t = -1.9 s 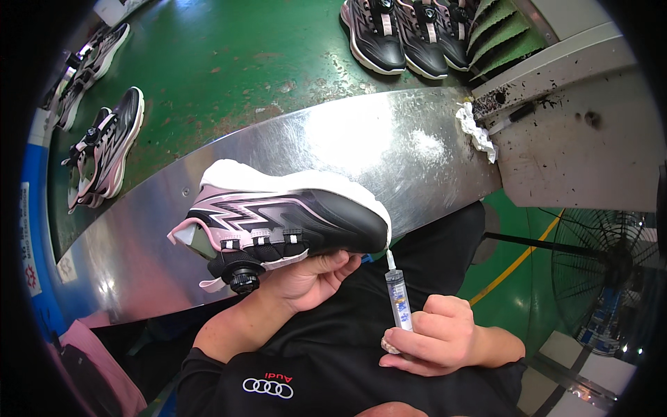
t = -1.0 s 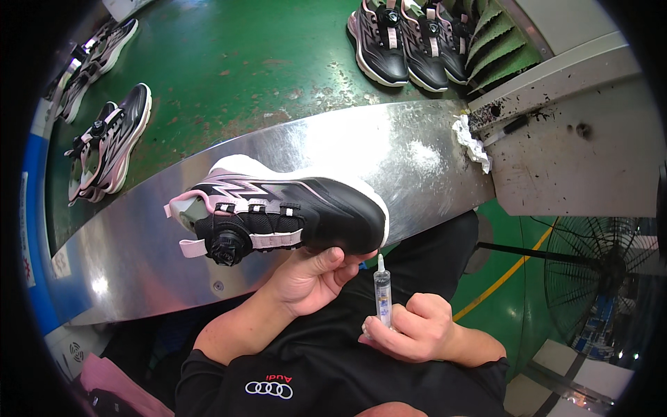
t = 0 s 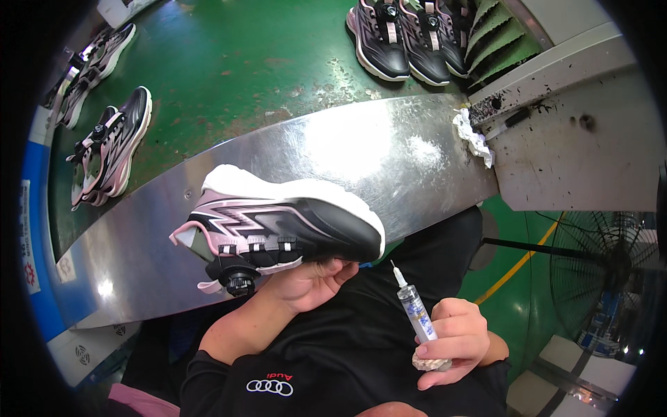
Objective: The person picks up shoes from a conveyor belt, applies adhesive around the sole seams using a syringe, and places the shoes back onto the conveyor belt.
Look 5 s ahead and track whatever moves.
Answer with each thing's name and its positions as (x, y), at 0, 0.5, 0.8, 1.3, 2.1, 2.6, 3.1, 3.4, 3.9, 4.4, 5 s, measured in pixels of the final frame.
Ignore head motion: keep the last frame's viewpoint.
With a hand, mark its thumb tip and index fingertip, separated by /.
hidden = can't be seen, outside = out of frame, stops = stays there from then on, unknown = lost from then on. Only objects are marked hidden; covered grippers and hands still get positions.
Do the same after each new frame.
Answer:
black and pink sneaker: (279, 224) (281, 229) (281, 230) (283, 226) (230, 222) (228, 224) (234, 212) (231, 215) (233, 214) (230, 216) (259, 101)
adhesive syringe: (417, 316) (409, 308) (408, 308) (409, 304) (398, 210) (376, 207) (320, 180) (306, 178) (301, 179) (294, 185) (396, 176)
white syringe nozzle: (399, 276) (389, 269) (387, 269) (388, 265) hidden hidden (323, 142) (310, 140) (304, 141) (296, 147) hidden
left hand: (333, 263)/(343, 237) (332, 274)/(336, 218) (333, 274)/(335, 217) (335, 270)/(337, 214) (189, 309)/(205, 276) (192, 278)/(150, 210) (224, 262)/(191, 213) (222, 264)/(192, 218) (222, 264)/(192, 219) (218, 262)/(188, 220) (239, 89)/(222, 68)
right hand: (412, 382)/(416, 351) (407, 373)/(410, 341) (405, 376)/(410, 340) (409, 367)/(411, 337) (384, 249)/(393, 217) (362, 244)/(367, 210) (304, 239)/(313, 196) (290, 233)/(299, 192) (288, 242)/(295, 198) (282, 246)/(288, 203) (379, 215)/(384, 188)

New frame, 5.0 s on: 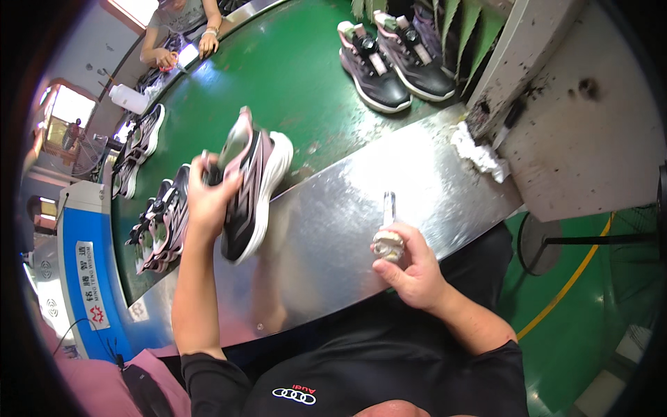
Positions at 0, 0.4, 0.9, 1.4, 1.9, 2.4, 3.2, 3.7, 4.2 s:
black and pink sneaker: (248, 190) (325, 91) (318, 95) stops
black and pink sneaker: (177, 208) (177, 208) (177, 208) (178, 219) (236, 260) (260, 250) (251, 287) (252, 296) (249, 294)
adhesive syringe: (389, 222) (418, 221) (419, 242) (378, 256) (401, 231) (428, 227) (281, 279) (261, 285) (269, 286)
left hand: (237, 177)/(220, 162) (309, 74)/(303, 56) (251, 257)/(243, 243) (186, 234)/(173, 224) (238, 295)/(205, 275) (232, 201)/(236, 202) (250, 285)/(233, 242) (258, 300)/(235, 253) (253, 293)/(230, 249)
right hand: (374, 266)/(380, 236) (408, 267)/(409, 238) (413, 269)/(413, 238) (374, 289)/(371, 261) (392, 269)/(393, 239) (423, 256)/(424, 228) (347, 336)/(296, 290) (292, 330)/(279, 293) (304, 336)/(287, 297)

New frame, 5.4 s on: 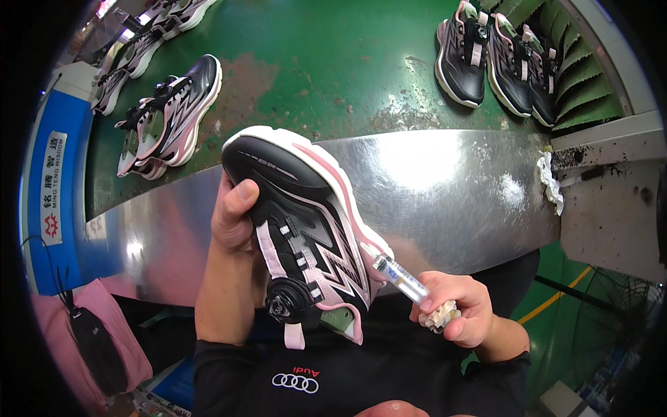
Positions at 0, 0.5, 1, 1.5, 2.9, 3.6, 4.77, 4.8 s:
black and pink sneaker: (304, 229) (301, 227) (289, 232) (266, 247) (297, 272) (327, 275) (353, 253) (351, 250)
adhesive syringe: (406, 285) (408, 309) (406, 306) (399, 297) (373, 308) (435, 374) (445, 351) (443, 350)
white syringe nozzle: hidden (374, 278) (375, 276) (372, 266) (351, 274) hidden (449, 310) (448, 310)
left hand: (252, 189)/(279, 139) (242, 165)/(268, 139) (233, 153)/(270, 140) (193, 187)/(219, 175) (266, 351)/(273, 303) (344, 348)/(373, 314) (405, 300)/(420, 274) (405, 299)/(422, 273)
right hand: (449, 339)/(421, 309) (441, 362)/(421, 334) (433, 357)/(419, 332) (418, 350)/(412, 324) (380, 366)/(378, 339) outside/(438, 404) (419, 385)/(429, 377) (420, 382)/(429, 376)

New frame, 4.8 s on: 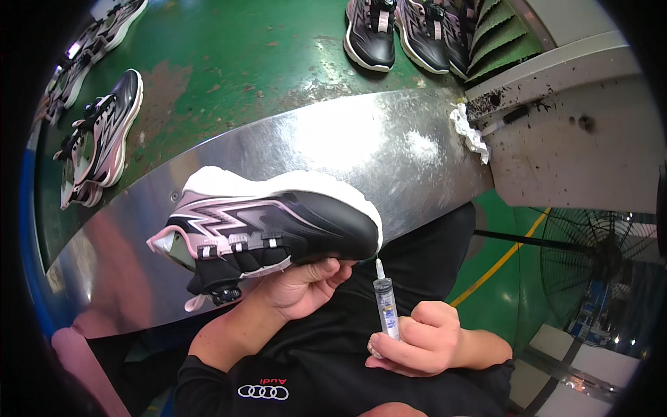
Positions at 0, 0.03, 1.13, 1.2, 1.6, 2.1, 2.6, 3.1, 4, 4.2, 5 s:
black and pink sneaker: (271, 229) (268, 227) (254, 225) (256, 221) (229, 273) (327, 26) stops
adhesive syringe: (387, 310) (384, 310) (388, 318) (402, 313) (406, 220) (404, 218) (338, 225) (353, 222) (374, 133) (360, 136) (412, 144)
white syringe nozzle: (379, 268) (378, 268) (381, 285) (397, 283) (411, 183) (412, 179) hidden hidden hidden hidden hidden
left hand: (330, 266)/(339, 237) (330, 264)/(341, 236) (331, 269)/(350, 240) (331, 271)/(350, 244) (240, 351)/(248, 292) (326, 120)/(330, 118) (320, 180)/(339, 185) (332, 174)/(339, 188) (259, 147)/(257, 113) (258, 162)/(253, 127) (307, 193)/(309, 154)
right hand: (372, 350)/(378, 339) (373, 347)/(377, 337) (377, 350)/(382, 344) (383, 350)/(395, 345) (385, 274)/(397, 243) (385, 270)/(396, 237) (351, 273)/(335, 257) (358, 269)/(353, 257) (360, 166)/(368, 145) (362, 168)/(361, 147) (378, 177)/(404, 145)

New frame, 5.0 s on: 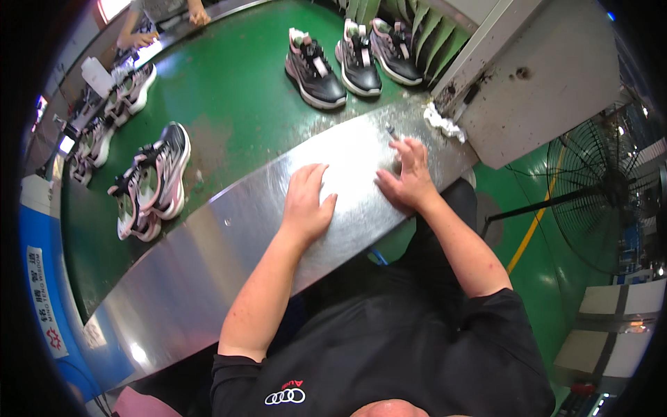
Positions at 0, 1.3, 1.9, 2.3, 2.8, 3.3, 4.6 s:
adhesive syringe: (397, 143) (394, 140) (377, 148) (383, 149) (379, 169) (411, 156) (415, 147)
left hand: (330, 196)/(325, 166) (322, 201)/(317, 170) (323, 204)/(314, 171) (326, 205)/(310, 170) (335, 217)/(312, 176) stops
right hand: (381, 176)/(391, 145) (375, 179)/(389, 145) (370, 191)/(377, 157) (378, 189)/(384, 155) (389, 204)/(386, 176) (413, 177)/(414, 157) (411, 184)/(430, 147)

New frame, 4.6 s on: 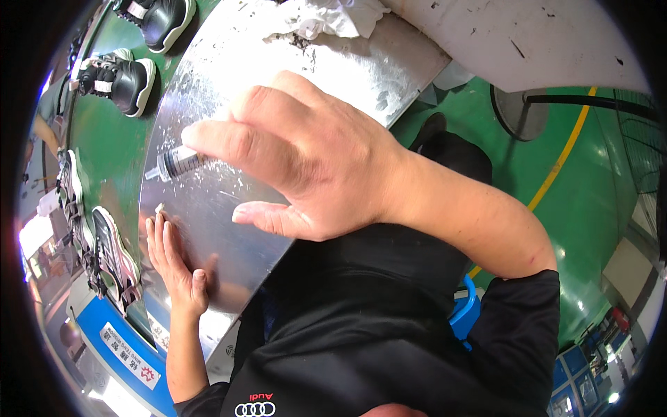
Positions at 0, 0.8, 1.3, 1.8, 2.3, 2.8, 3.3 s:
adhesive syringe: (190, 160) (189, 146) (199, 140) (220, 113) (255, 101) (257, 99) (244, 103)
left hand: (203, 270)/(165, 220) (195, 263)/(158, 217) (197, 266)/(159, 220) (202, 268)/(161, 227) (295, 256)/(269, 209) (209, 274)/(177, 243) (199, 264)/(170, 233)
right hand: (249, 210)/(199, 151) (236, 202)/(189, 136) (237, 194)/(203, 126) (252, 161)/(211, 104) (275, 156)/(243, 101) (268, 159)/(239, 84) (252, 163)/(219, 95)

